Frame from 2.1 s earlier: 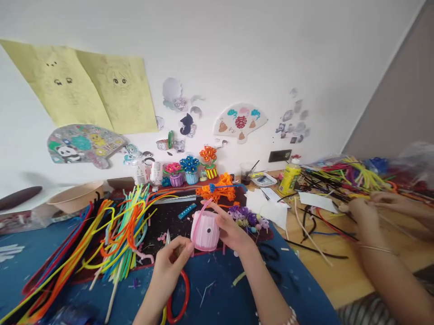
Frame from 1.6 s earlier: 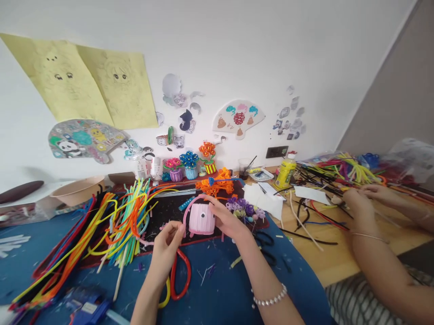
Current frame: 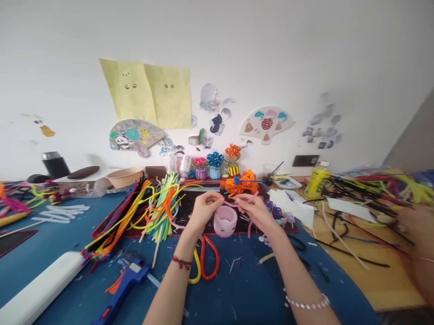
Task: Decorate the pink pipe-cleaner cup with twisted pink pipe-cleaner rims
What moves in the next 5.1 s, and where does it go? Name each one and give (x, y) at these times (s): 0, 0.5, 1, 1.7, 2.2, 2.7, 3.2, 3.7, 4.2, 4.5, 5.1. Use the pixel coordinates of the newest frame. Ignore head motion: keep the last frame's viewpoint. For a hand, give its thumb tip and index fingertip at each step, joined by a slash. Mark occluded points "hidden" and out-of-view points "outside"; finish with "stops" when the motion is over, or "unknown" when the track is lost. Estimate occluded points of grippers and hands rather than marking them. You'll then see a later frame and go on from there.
short pink pipe cleaner: (237, 205) (233, 202) (233, 201) (233, 205) (233, 204) (228, 215) (236, 203) (236, 199) (232, 198) (236, 193) (231, 196)
cream pipe cleaner: hidden hidden hidden hidden hidden hidden hidden hidden (229, 199) (253, 191) (232, 197)
left hand: (227, 201)/(224, 201) (218, 195)/(217, 198) (223, 203)/(223, 206) (226, 204)/(227, 211) (202, 204)/(205, 207) (147, 237)/(140, 238) (149, 225)/(142, 233) unknown
right hand: (237, 201)/(234, 201) (235, 201)/(233, 200) (231, 206)/(229, 204) (229, 210)/(227, 207) (234, 202)/(231, 204) (227, 209)/(223, 217) (236, 198)/(229, 206) (233, 201)/(224, 211) (232, 209)/(222, 212) (235, 206)/(225, 204) (226, 214)/(222, 217)

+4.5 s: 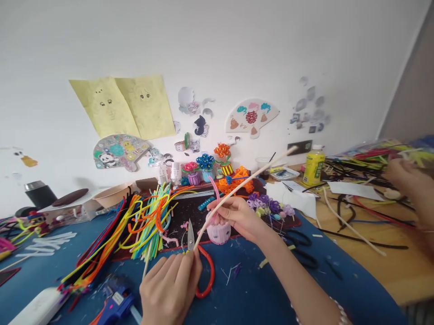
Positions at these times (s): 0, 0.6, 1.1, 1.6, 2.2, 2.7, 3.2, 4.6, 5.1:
short pink pipe cleaner: (217, 194) (215, 198) (177, 211) (157, 218) hidden hidden hidden hidden hidden
cream pipe cleaner: (237, 189) (217, 199) (183, 204) (62, 227) (81, 267) (100, 214) (78, 204) (98, 211) (119, 225)
bundle of red, blue and yellow pipe cleaners: (102, 239) (102, 239) (102, 239) (102, 239) (102, 239) (108, 234) (112, 229) stops
left hand: (196, 255)/(196, 267) (198, 259)/(199, 273) (154, 248)/(157, 255) (47, 285)/(52, 286) (68, 298)/(64, 301) (74, 254)/(71, 261) (53, 251)/(47, 256) (89, 255)/(79, 266) (88, 254)/(85, 259)
right hand: (216, 210)/(208, 209) (208, 220)/(206, 223) (166, 228)/(168, 238) (160, 219)/(156, 204) (112, 254)/(87, 259) (104, 269)/(83, 250) (111, 241)/(109, 241) (112, 236)/(120, 233) (112, 235)/(120, 233)

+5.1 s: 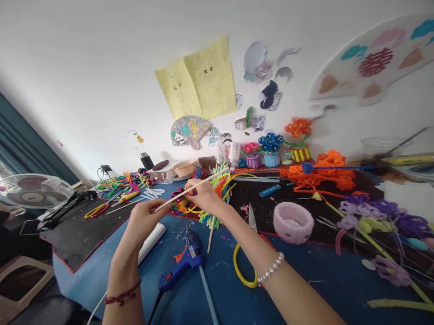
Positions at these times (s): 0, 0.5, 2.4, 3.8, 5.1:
cream pipe cleaner: (191, 190) (198, 197) (140, 135) (306, 238) (291, 251)
long pink pipe cleaner: hidden hidden (167, 182) (324, 244) (290, 243)
bundle of red, blue and yellow pipe cleaners: (188, 191) (189, 191) (177, 204) stops
left hand: (173, 206)/(171, 208) (167, 209)/(167, 212) (154, 200)/(159, 204) (292, 211)/(291, 218) (286, 208)/(273, 225)
right hand: (186, 196)/(192, 196) (188, 195)/(193, 194) (191, 161)/(185, 154) (294, 222)/(293, 231) (283, 252)/(290, 261)

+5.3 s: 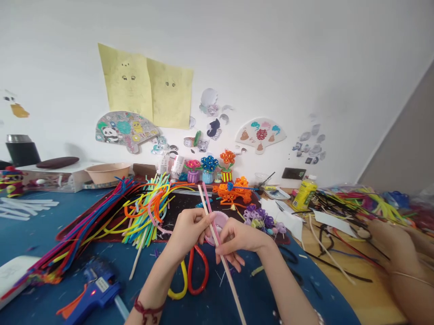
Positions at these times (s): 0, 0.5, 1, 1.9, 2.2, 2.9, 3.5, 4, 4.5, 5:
cream pipe cleaner: (219, 251) (218, 258) (222, 257) (226, 264) (224, 264) (256, 241) (259, 243) (230, 278) (225, 276) (219, 267)
long pink pipe cleaner: (220, 248) (221, 259) (226, 261) (231, 272) (230, 272) (245, 235) (248, 234) (235, 292) (231, 292) (231, 286)
left hand: (221, 214)/(210, 232) (221, 218)/(213, 236) (224, 215)/(214, 230) (228, 215)/(215, 232) (228, 218)/(217, 233) (222, 222)/(216, 226) (220, 212)/(214, 220) (232, 231)/(224, 240) (233, 229)/(221, 240) (227, 218)/(221, 224)
right hand: (217, 254)/(220, 264) (213, 252)/(217, 264) (214, 241)/(215, 253) (219, 251)/(223, 263) (219, 249)/(224, 260) (229, 232)/(236, 240) (229, 229)/(232, 241) (223, 214)/(215, 215) (219, 218)/(216, 225) (219, 210)/(218, 222)

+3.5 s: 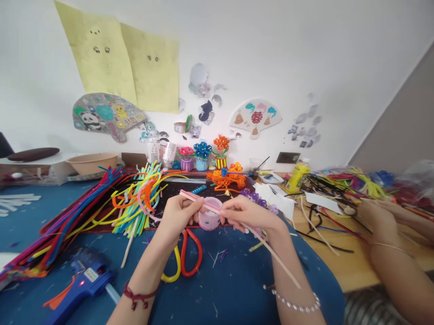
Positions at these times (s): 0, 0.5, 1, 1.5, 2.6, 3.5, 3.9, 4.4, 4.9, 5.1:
cream pipe cleaner: (248, 227) (218, 264) (213, 262) (207, 255) (236, 258) (231, 250) (227, 256) (228, 255) (233, 253) (234, 254)
long pink pipe cleaner: (237, 219) (222, 277) (219, 277) (219, 272) (242, 259) (237, 251) (239, 255) (242, 254) (238, 254) (237, 255)
left hand: (208, 200)/(203, 208) (220, 218)/(212, 227) (221, 217)/(210, 227) (215, 206)/(210, 211) (206, 217)/(203, 219) (199, 203)/(190, 214) (206, 209)/(206, 208) (204, 205)/(199, 210) stops
right hand: (219, 216)/(222, 227) (211, 202)/(204, 203) (206, 206)/(205, 213) (206, 198)/(207, 210) (208, 227)/(208, 234) (199, 209)/(205, 220) (203, 217)/(207, 224) (202, 208)/(209, 219) (201, 205)/(207, 215) (200, 205)/(206, 216)

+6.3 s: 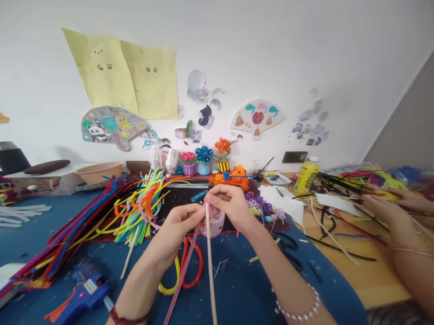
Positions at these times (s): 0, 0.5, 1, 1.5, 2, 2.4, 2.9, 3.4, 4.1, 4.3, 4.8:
cream pipe cleaner: (210, 264) (212, 196) (212, 274) (215, 199) (216, 271) (215, 269) (221, 263) (210, 273) (224, 270) (220, 270) (233, 271)
long pink pipe cleaner: (186, 265) (196, 269) (208, 274) (185, 319) (224, 280) (225, 273) (225, 275) (230, 271) (227, 216) (249, 300) (218, 295)
left hand: (212, 210)/(210, 225) (210, 209)/(211, 205) (225, 219)/(218, 229) (212, 214)/(212, 208) (233, 224)/(226, 234) (214, 212)/(210, 209) (223, 220)/(224, 226) (217, 218)/(219, 219) (233, 230)/(227, 244) (234, 234)/(229, 245) (230, 225)/(218, 219)
right hand: (205, 198)/(208, 201) (211, 189)/(216, 198) (220, 199)/(218, 206) (216, 188)/(220, 202) (229, 195)/(226, 205) (222, 188)/(223, 197) (225, 191)/(223, 199) (233, 187)/(231, 195) (233, 195)/(232, 206) (228, 195)/(227, 205) (225, 190)/(222, 196)

